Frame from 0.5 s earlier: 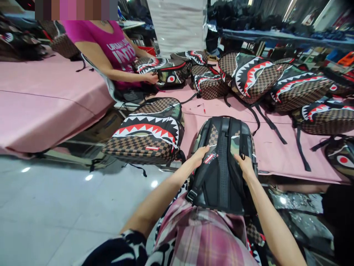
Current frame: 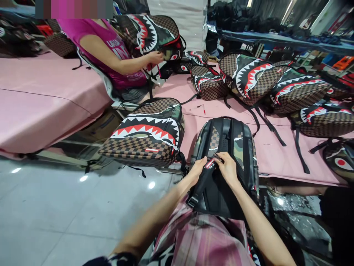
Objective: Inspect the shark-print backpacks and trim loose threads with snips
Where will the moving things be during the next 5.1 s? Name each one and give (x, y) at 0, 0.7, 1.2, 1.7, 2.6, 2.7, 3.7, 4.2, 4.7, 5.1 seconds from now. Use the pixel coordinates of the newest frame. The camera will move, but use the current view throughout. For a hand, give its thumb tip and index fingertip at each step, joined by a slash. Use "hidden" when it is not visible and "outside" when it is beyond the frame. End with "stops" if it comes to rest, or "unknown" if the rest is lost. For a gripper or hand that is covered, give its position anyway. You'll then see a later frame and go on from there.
shark-print backpack with black padded back: (226, 166) (224, 167) (225, 168) (223, 168) (223, 168) (223, 168) (217, 174) (216, 173) (215, 171) (213, 166)
small black thread snips: (218, 158) (209, 185) (205, 187) (212, 187) (246, 179) (249, 180) (251, 180) (239, 182) (239, 178) (220, 151)
left hand: (208, 158)/(214, 163) (207, 157)/(213, 166) (207, 160)/(213, 167) (199, 168)/(201, 164) (203, 174)/(203, 168) (207, 175)/(208, 172) (179, 170)/(185, 168) (198, 185)/(196, 192) (194, 154)/(192, 154) (198, 138)/(200, 139)
right hand: (219, 159)/(216, 156) (206, 188)/(202, 180) (208, 190)/(201, 189) (203, 186)/(204, 187) (241, 177)/(244, 174) (242, 178)/(242, 177) (241, 181)/(240, 177) (231, 181)/(232, 180) (233, 177)/(234, 172) (216, 149)/(215, 146)

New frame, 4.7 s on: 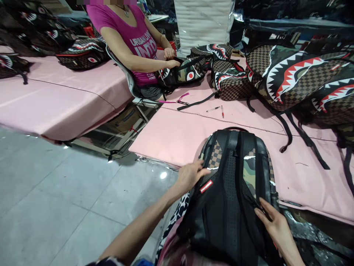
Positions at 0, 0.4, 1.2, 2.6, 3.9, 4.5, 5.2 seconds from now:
shark-print backpack with black padded back: (232, 196) (231, 190) (230, 189) (258, 145) (236, 193) (237, 198) (237, 188)
small black thread snips: (263, 211) (242, 173) (220, 148) (283, 142) (303, 198) (301, 200) (301, 200)
left hand: (209, 170)/(206, 169) (215, 149)/(217, 151) (209, 143)/(210, 147) unknown
right hand: (256, 209)/(256, 198) (238, 171)/(235, 165) (220, 149)/(221, 148) (270, 137)/(266, 136) (288, 193)/(281, 194) (286, 196)/(280, 195) (282, 197)/(276, 191)

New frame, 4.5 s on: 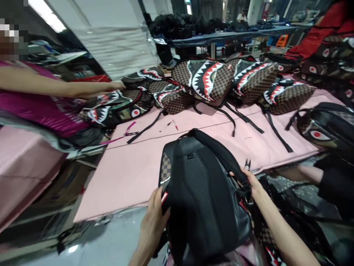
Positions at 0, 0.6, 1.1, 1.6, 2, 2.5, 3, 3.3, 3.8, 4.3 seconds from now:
shark-print backpack with black padded back: (204, 196) (202, 187) (203, 190) (196, 198) (197, 195) (182, 211) (181, 212) (182, 208) stops
small black thread snips: (247, 166) (248, 167) (249, 168) (246, 183) (198, 199) (165, 211) (161, 214) (166, 214) (165, 217) (169, 221)
left hand: (165, 202)/(160, 184) (147, 162)/(154, 159) (146, 163)/(157, 158) (145, 165)/(153, 161) (156, 212)/(158, 212) (141, 196)/(156, 198) (145, 198)/(159, 199) (154, 194)/(160, 201) (164, 197)/(163, 206) (167, 197)/(166, 207)
right hand: (239, 169)/(235, 171) (237, 172)/(235, 170) (239, 174)/(234, 173) (234, 181)/(237, 170) (191, 203)/(193, 191) (167, 216)/(169, 209) (164, 217)/(164, 212) (170, 215)/(169, 210) (168, 217)/(168, 213) (174, 224)/(172, 219)

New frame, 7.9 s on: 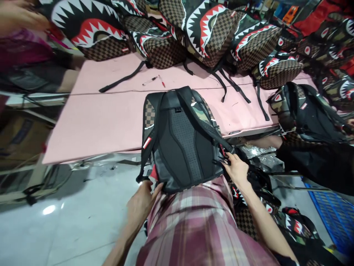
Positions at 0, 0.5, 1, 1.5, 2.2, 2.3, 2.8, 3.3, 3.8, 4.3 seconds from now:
shark-print backpack with black padded back: (181, 139) (184, 138) (187, 135) (187, 135) (187, 134) (185, 135) (183, 136) (180, 136) (181, 136) (185, 135)
small black thread snips: (226, 159) (233, 144) (233, 141) (233, 142) (207, 146) (181, 162) (167, 170) (166, 170) stops
left hand: (159, 183)/(153, 187) (159, 172)/(157, 181) (148, 163)/(153, 172) (156, 165)/(155, 170) (156, 173)/(157, 168) (158, 170)/(161, 169) (160, 169)/(160, 167) (159, 168)/(157, 167) (159, 169)/(158, 167) (162, 167)/(163, 165)
right hand: (227, 160)/(229, 155) (226, 144)/(230, 149) (223, 144)/(229, 146) (223, 146)/(229, 148) (207, 152)/(209, 145) (187, 162)/(188, 157) (168, 171)/(171, 168) stops

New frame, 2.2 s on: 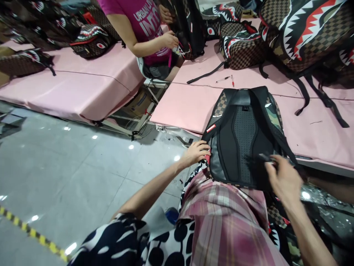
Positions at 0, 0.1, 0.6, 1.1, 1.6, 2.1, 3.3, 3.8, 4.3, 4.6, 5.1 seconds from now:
small black thread snips: (266, 159) (233, 161) (216, 161) (215, 161) stops
left hand: (207, 159)/(210, 156) (210, 158)/(212, 158) (210, 158)/(211, 156) (210, 157)/(211, 155) (210, 157)/(211, 155) (212, 156)/(213, 156) stops
right hand: (264, 164)/(268, 158) (239, 164)/(240, 160) (217, 163)/(220, 162) (217, 163)/(219, 162) (216, 163)/(219, 163) (217, 161)/(219, 162) (217, 162)/(219, 161) (218, 162)/(219, 161) (217, 162)/(218, 162) stops

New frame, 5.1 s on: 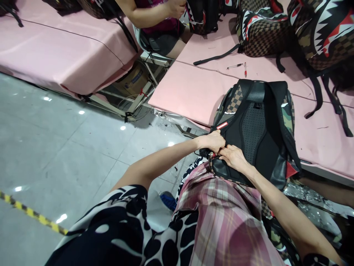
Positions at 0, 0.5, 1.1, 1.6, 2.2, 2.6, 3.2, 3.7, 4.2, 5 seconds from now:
shark-print backpack with black padded back: (254, 135) (254, 135) (253, 135) (253, 136) (253, 135) (253, 135) (254, 136) (253, 136) (253, 136) (269, 139)
small black thread snips: (218, 154) (221, 157) (219, 156) (219, 156) (218, 156) (215, 159) (228, 163) (220, 158) (221, 158) (240, 181)
left hand: (218, 152)/(218, 150) (218, 153)/(218, 152) (218, 151)/(218, 151) (218, 152)/(218, 152) (218, 151)/(218, 151) (218, 150)/(217, 151) (218, 155)/(220, 152) (217, 153)/(220, 151) (218, 153)/(219, 151) (242, 169)/(239, 164)
right hand: (220, 157)/(220, 156) (223, 159)/(223, 157) (221, 159)/(222, 158) (221, 159)/(221, 158) (220, 158)/(221, 157) (218, 160)/(218, 159) (228, 166)/(228, 160) (223, 160)/(223, 160) (223, 164)/(225, 162) (240, 182)/(239, 183)

